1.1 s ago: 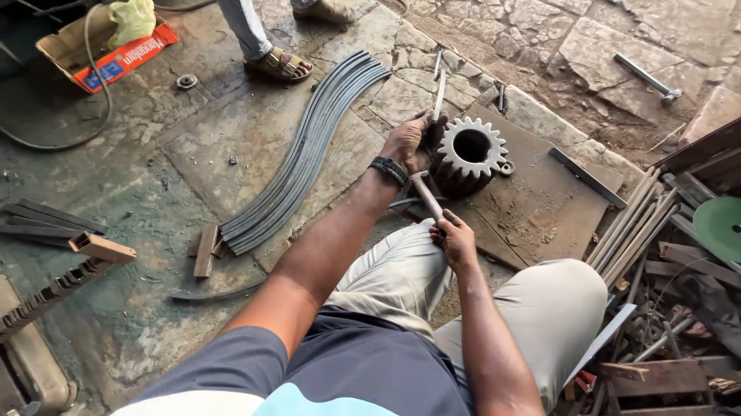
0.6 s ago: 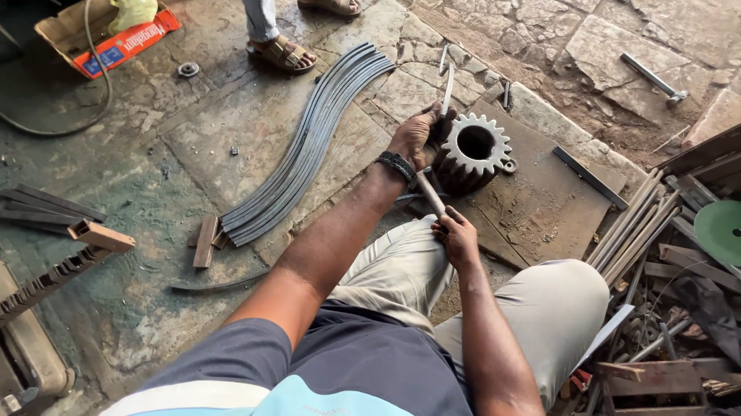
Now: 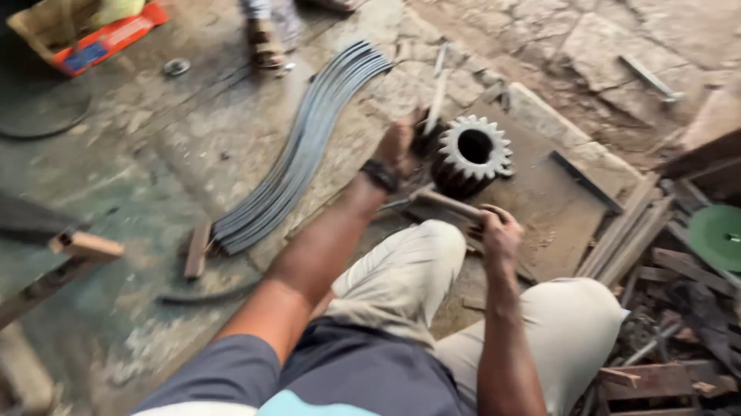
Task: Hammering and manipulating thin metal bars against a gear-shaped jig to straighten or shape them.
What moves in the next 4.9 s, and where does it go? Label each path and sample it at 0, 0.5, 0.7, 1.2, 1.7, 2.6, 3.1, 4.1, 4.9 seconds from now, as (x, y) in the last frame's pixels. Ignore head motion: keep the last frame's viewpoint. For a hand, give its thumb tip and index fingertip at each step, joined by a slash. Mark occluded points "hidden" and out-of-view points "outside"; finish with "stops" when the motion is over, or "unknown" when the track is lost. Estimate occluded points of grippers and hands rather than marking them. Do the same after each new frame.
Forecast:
thin curved metal bar: (438, 99) (391, 106) (359, 90) (350, 134) (292, 243) (305, 263) (307, 267) (276, 282) (304, 277)
wooden-handled hammer: (449, 205) (517, 239) (511, 241) (506, 267) stops
left hand: (421, 105)/(438, 116) (360, 154)/(361, 176) (318, 179)/(319, 197) (286, 215)/(286, 222) (290, 246)/(286, 240) (302, 260)/(300, 251) (282, 269)/(290, 259) (178, 331)/(179, 320) (150, 350)/(146, 335)
right hand: (489, 210)/(486, 203) (561, 247)/(558, 245) (558, 262)/(564, 255) (519, 206)/(555, 197) (451, 186)/(463, 154) (458, 218)/(460, 212) (453, 228)/(452, 216) (400, 236)/(388, 221) (334, 256)/(331, 255)

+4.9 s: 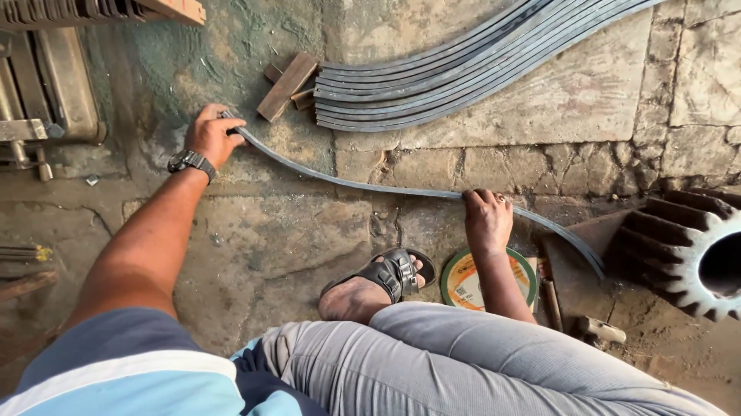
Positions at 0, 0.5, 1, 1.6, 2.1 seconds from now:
thin curved metal bar: (419, 192) (432, 196) (436, 199) (425, 208) (426, 211)
left hand: (240, 142)/(241, 123) (282, 176)/(281, 153) (319, 189)/(316, 177) (335, 193)/(334, 181) (337, 195)/(335, 183)
right hand: (468, 200)/(466, 194) (446, 212)/(446, 189) (437, 224)/(445, 192) (547, 238)/(549, 227) (549, 241)/(550, 231)

